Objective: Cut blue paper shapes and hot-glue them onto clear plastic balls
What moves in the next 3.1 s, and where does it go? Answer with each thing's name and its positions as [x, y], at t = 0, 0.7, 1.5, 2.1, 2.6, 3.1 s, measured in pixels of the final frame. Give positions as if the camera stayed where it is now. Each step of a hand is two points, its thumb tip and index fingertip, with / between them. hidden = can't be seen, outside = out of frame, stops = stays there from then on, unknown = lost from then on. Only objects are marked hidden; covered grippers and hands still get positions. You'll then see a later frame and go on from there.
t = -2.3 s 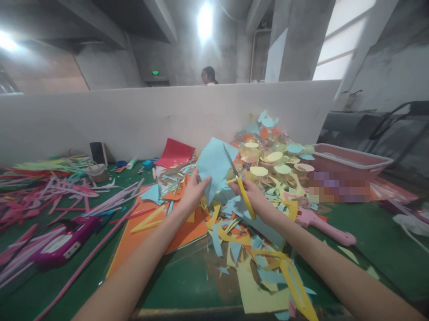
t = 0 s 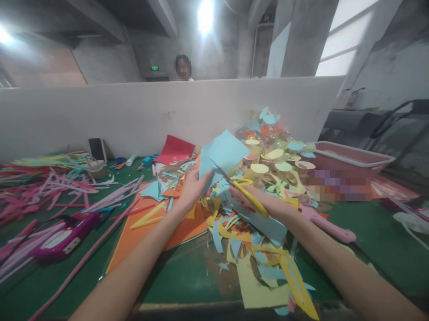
light blue folded paper: [219, 156] [223, 157] [227, 161] [228, 165] [219, 176] [214, 177]
left hand: [214, 169]/[210, 177] [220, 172]/[216, 180] [223, 176]/[218, 183] [227, 179]/[222, 184] [231, 190]/[216, 172] [212, 173]/[207, 181]

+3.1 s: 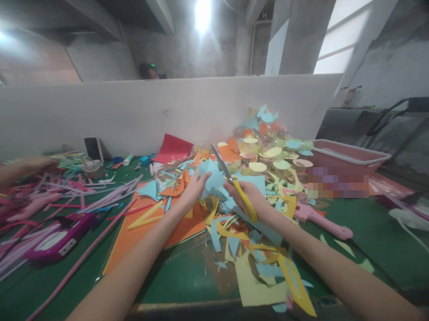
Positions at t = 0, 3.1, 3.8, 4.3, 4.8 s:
yellow-handled scissors: [233, 182] [225, 188] [220, 191] stops
light blue folded paper: [212, 177] [143, 186] [149, 185] [152, 185] hidden
left hand: [210, 172]/[205, 181] [133, 187]/[135, 181] [146, 187]/[139, 181] [145, 180]/[136, 176] unknown
right hand: [222, 185]/[235, 199] [224, 192]/[235, 195] [222, 196]/[234, 198] [221, 199]/[230, 197] [220, 200]/[229, 195]

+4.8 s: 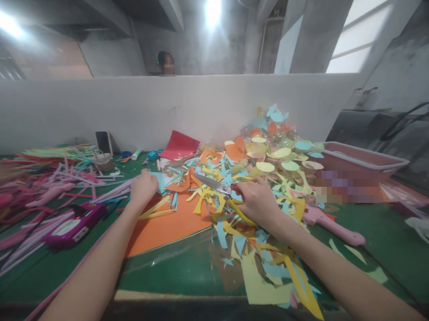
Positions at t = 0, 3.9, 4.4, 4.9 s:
yellow-handled scissors: [225, 191] [228, 194] [234, 192] [238, 185]
right hand: [227, 197]/[236, 193] [229, 202]/[238, 199] [236, 200]/[241, 197] [242, 195]/[247, 194]

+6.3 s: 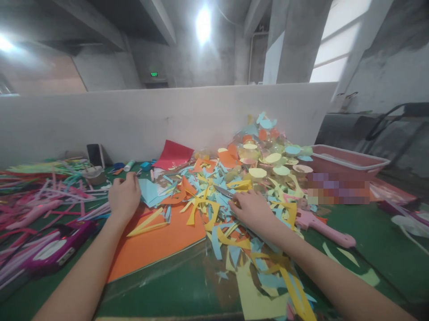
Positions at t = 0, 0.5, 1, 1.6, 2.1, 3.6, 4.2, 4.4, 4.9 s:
light blue folded paper: [147, 191] [158, 174] [216, 200] [218, 203] [214, 195] [216, 196] [218, 196] [219, 200] [214, 189]
left hand: [139, 178]/[135, 174] [140, 168]/[142, 163] [204, 187]/[206, 184] [214, 196]/[213, 192] [211, 193]/[208, 194] [214, 195]/[213, 194] [211, 193]/[214, 192] [212, 199]/[215, 194] [211, 196]/[214, 195]
right hand: [232, 201]/[235, 207] [224, 201]/[221, 192] [220, 194]/[220, 199] [225, 193]/[225, 195] [226, 202]/[215, 200] [218, 198]/[216, 202] [225, 195]/[220, 193] [226, 197]/[220, 194] [220, 199]/[216, 193]

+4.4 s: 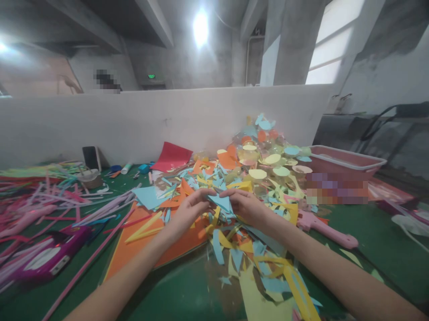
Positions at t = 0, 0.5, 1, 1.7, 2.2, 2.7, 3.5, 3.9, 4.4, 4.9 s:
light blue folded paper: [221, 202] [217, 191] [222, 195] [225, 202] [220, 194] [218, 190] [220, 193] [219, 195] [223, 194] [223, 193]
left hand: [213, 202]/[215, 197] [212, 198]/[215, 197] [219, 204]/[219, 206] [222, 209]/[218, 218] [220, 204]/[214, 214] [215, 199]/[211, 208] [215, 200]/[215, 209] [220, 208]/[218, 208] [219, 209]/[219, 207] [220, 206]/[215, 204]
right hand: [227, 199]/[221, 197] [222, 201]/[217, 196] [224, 195]/[224, 200] [227, 191]/[232, 203] [227, 191]/[228, 194] [224, 200]/[228, 200] [221, 200]/[226, 213] [219, 204]/[223, 214] [220, 203]/[224, 214] [220, 203]/[221, 216]

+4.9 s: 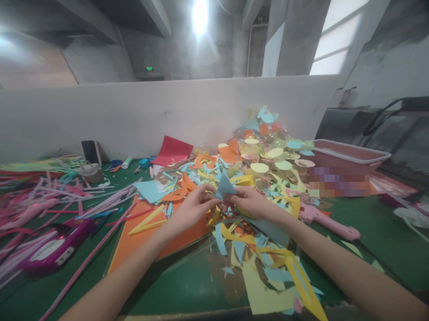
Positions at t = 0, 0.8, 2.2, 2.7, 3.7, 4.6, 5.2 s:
yellow-handled scissors: hidden hidden [235, 191] [233, 190] [235, 182] [231, 194] [230, 199]
light blue folded paper: [225, 186] [220, 191] [202, 186] [197, 180] [205, 175] [190, 165] [188, 168]
left hand: [222, 199]/[217, 197] [217, 197]/[215, 201] [205, 187]/[198, 185] [200, 181]/[194, 181] [206, 185]/[204, 178] [196, 178]/[187, 176] [201, 179]/[191, 184]
right hand: [222, 196]/[223, 208] [223, 195]/[229, 212] [244, 201]/[250, 200] [239, 196]/[245, 198] [229, 189]/[238, 195] [225, 207]/[237, 203] [225, 209]/[235, 204]

